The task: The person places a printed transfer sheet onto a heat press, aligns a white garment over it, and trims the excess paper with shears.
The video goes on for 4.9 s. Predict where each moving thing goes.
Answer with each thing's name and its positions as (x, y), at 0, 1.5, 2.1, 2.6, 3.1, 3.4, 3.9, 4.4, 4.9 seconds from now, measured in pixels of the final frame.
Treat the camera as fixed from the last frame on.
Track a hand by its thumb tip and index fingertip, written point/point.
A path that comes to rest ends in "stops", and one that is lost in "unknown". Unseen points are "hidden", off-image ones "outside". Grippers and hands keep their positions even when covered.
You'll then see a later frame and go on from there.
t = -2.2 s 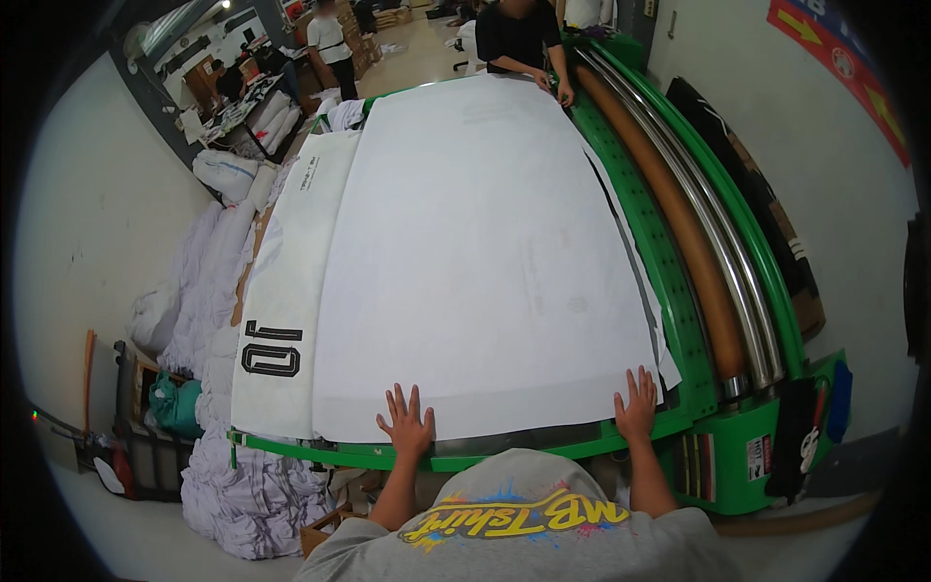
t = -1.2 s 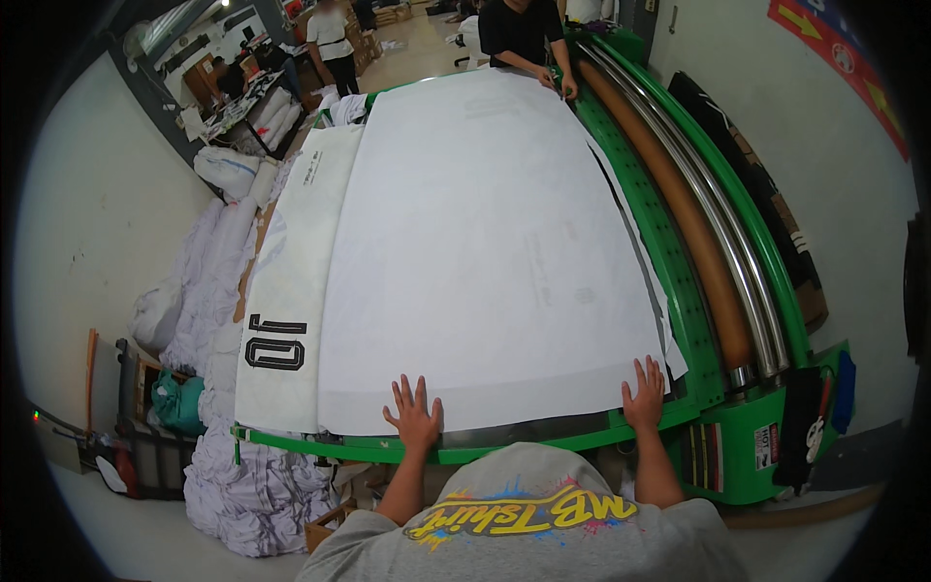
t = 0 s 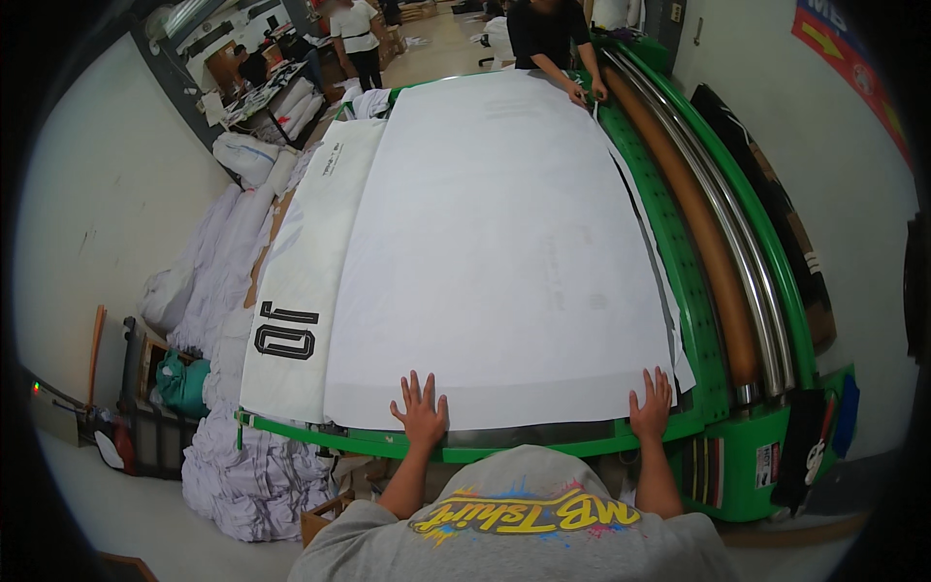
black cloth: (804, 445) (804, 445) (804, 445) (804, 445) (804, 445) (804, 445) (804, 445) (811, 444) (821, 434)
right hand: (633, 395)/(647, 371) (635, 395)/(648, 371) (635, 395)/(648, 372) (633, 395)/(647, 372) (633, 394)/(646, 371) (630, 395)/(646, 373) (779, 410)/(805, 404) (818, 447)/(822, 444) (832, 439)/(836, 438)

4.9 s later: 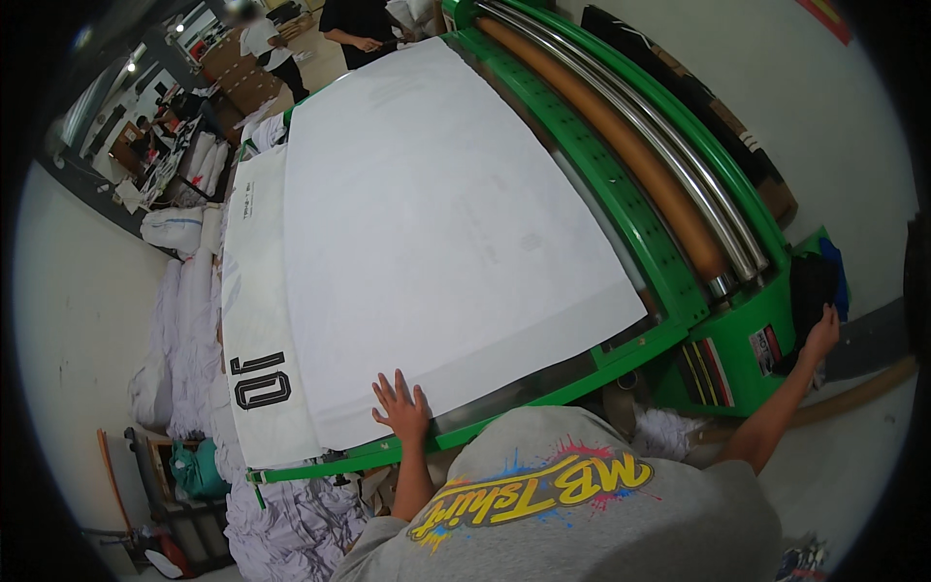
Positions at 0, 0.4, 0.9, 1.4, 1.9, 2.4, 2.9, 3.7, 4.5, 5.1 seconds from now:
black cloth: (813, 303) (815, 301) (810, 284) (795, 268) (695, 232) (604, 174) (653, 265) (810, 298) (800, 312) (800, 312)
left hand: (418, 390)/(397, 372) (419, 389)/(399, 372) (419, 392)/(398, 375) (420, 391)/(398, 374) (415, 394)/(394, 377) (411, 401)/(389, 387) (413, 398)/(392, 383) (417, 390)/(395, 374) (415, 385)/(394, 369) (406, 375)/(394, 369)
right hand: (828, 305)/(831, 303) (830, 303)/(822, 298) (830, 293)/(827, 286) (818, 270)/(813, 264) (723, 211)/(726, 209) (584, 176)/(588, 153) (638, 270)/(636, 249) (835, 308)/(836, 292) (602, 305)/(613, 279) (610, 270)/(620, 264)

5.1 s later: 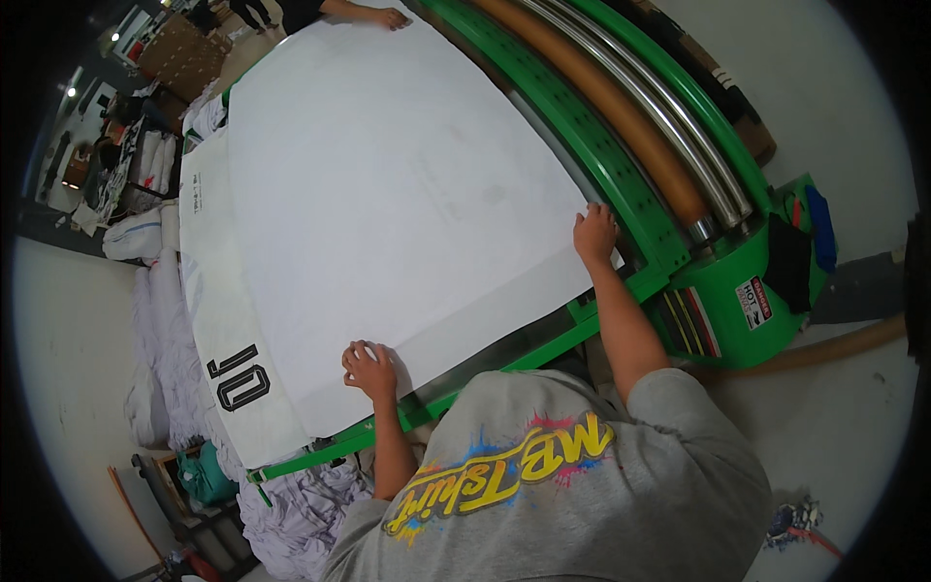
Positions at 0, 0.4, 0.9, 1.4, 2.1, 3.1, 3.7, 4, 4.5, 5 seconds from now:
large white fabric over transfer sheet: (381, 195) (381, 195) (386, 187) (388, 181) (394, 179) (407, 173) (417, 170) (421, 163) (430, 158) (433, 166)
left hand: (378, 348)/(365, 344) (378, 350)/(366, 347) (384, 345)/(370, 341) (384, 345)/(369, 340) (415, 335)/(382, 319) (427, 333)/(392, 314) (435, 327)/(403, 309) (448, 321)/(421, 298) (450, 320)/(431, 296) (417, 333)/(401, 318)
right hand: (579, 215)/(589, 208) (588, 216)/(596, 212) (591, 207)/(594, 205) (583, 208)/(594, 205) (624, 197)/(629, 198) (606, 240)/(613, 215) (565, 235)/(568, 206) (581, 223)/(583, 194) (589, 220)/(595, 193) (567, 260)/(574, 237)

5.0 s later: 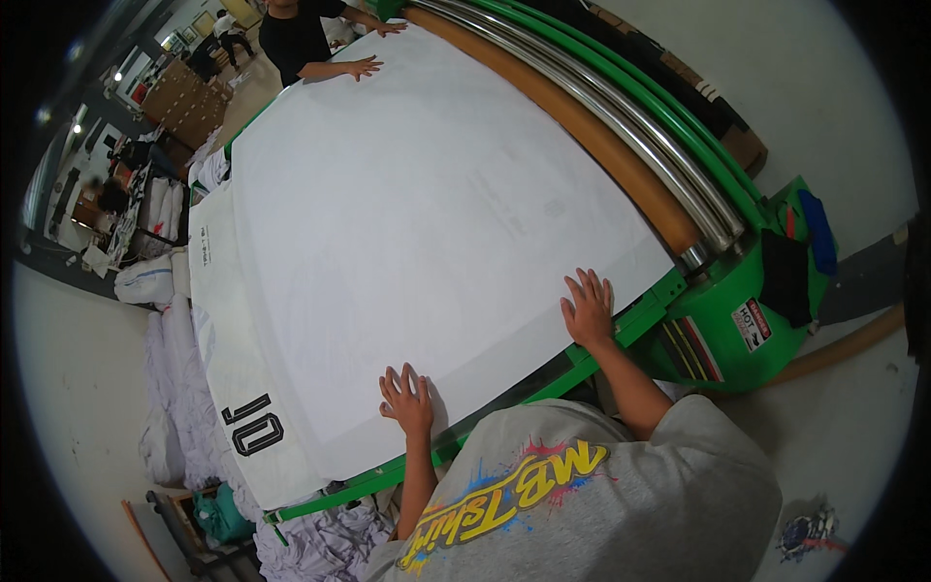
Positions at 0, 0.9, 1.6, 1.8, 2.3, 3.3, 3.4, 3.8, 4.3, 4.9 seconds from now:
left hand: (423, 381)/(406, 367) (428, 377)/(410, 363) (430, 375)/(413, 360) (431, 374)/(415, 359) (431, 373)/(416, 359) (433, 371)/(420, 355) (433, 371)/(420, 355) (436, 370)/(423, 354) (440, 369)/(427, 353) (370, 366)/(349, 357)
right hand: (564, 301)/(570, 279) (569, 294)/(574, 274) (572, 292)/(576, 271) (574, 291)/(578, 270) (575, 290)/(579, 270) (580, 286)/(584, 265) (581, 285)/(585, 265) (582, 283)/(587, 263) (581, 279)/(591, 262) (532, 287)/(541, 256)

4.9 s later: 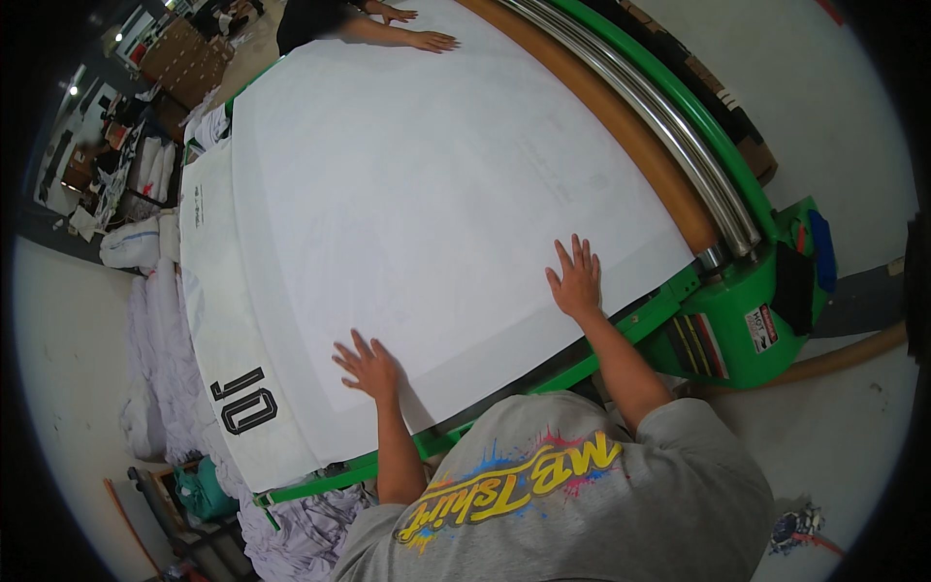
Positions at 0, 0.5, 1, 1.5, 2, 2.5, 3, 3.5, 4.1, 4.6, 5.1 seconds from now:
large white fabric over transfer sheet: (442, 192) (450, 181) (465, 149) (475, 135) (489, 132) (497, 129) (498, 124) (495, 128) (498, 126) (502, 121) (504, 137)
left hand: (376, 342)/(353, 331) (370, 355)/(344, 345) (475, 203)/(458, 188) (512, 135)/(497, 118) (510, 132)/(495, 116) (465, 135)/(453, 123) unknown
right hand: (551, 270)/(563, 239) (549, 274)/(561, 244) (564, 175)/(571, 162) (540, 147)/(549, 125) (519, 163)/(534, 140) (517, 162)/(528, 140) (496, 205)/(500, 179) (586, 167)/(598, 148) (588, 215)/(611, 196) (547, 145)/(562, 130) (534, 163)/(550, 143)

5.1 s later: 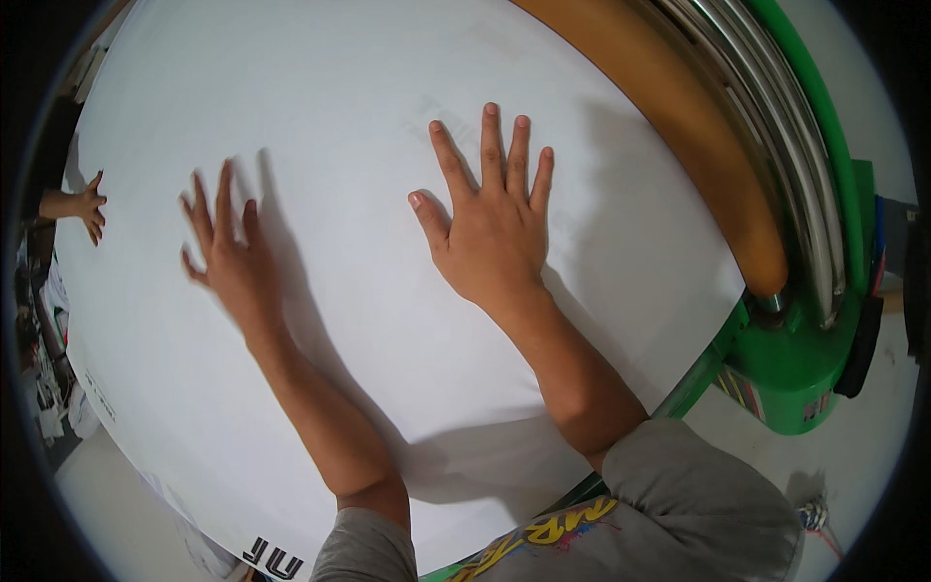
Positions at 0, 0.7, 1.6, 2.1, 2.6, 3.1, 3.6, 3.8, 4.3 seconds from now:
large white fabric over transfer sheet: (335, 157) (322, 189) (327, 166) (325, 186) (338, 164) (336, 177) (316, 207) (317, 204) (328, 198)
left hand: (256, 200)/(226, 167) (324, 172)/(286, 139) (319, 163)/(283, 130) unknown

